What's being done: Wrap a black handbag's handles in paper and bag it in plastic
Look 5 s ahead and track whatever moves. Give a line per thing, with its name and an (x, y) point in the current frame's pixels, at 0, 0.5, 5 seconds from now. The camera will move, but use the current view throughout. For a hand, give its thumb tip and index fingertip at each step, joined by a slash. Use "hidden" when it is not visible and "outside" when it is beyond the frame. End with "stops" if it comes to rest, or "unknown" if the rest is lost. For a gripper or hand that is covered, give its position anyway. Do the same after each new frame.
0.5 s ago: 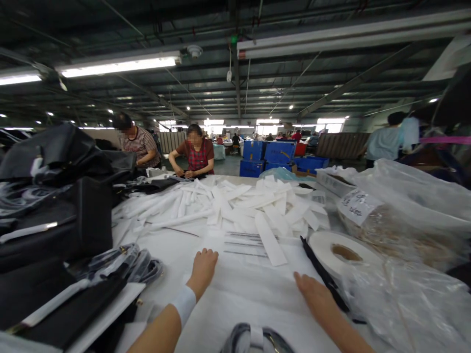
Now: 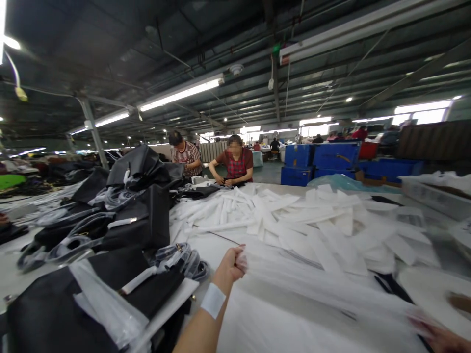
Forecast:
clear plastic bag with printed text: (324, 281) (331, 307) outside
left hand: (244, 239)/(248, 245) (261, 276)/(251, 289) outside

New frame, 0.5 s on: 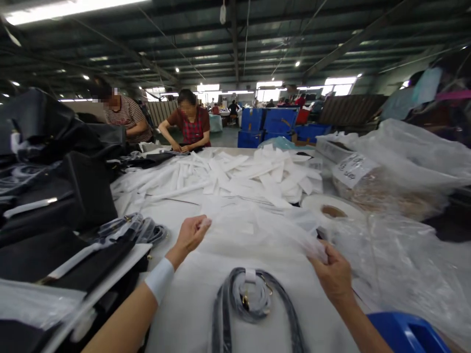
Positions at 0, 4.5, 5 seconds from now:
clear plastic bag with printed text: (259, 226) (269, 319) (269, 328)
left hand: (210, 219)/(202, 230) outside/(193, 352) outside

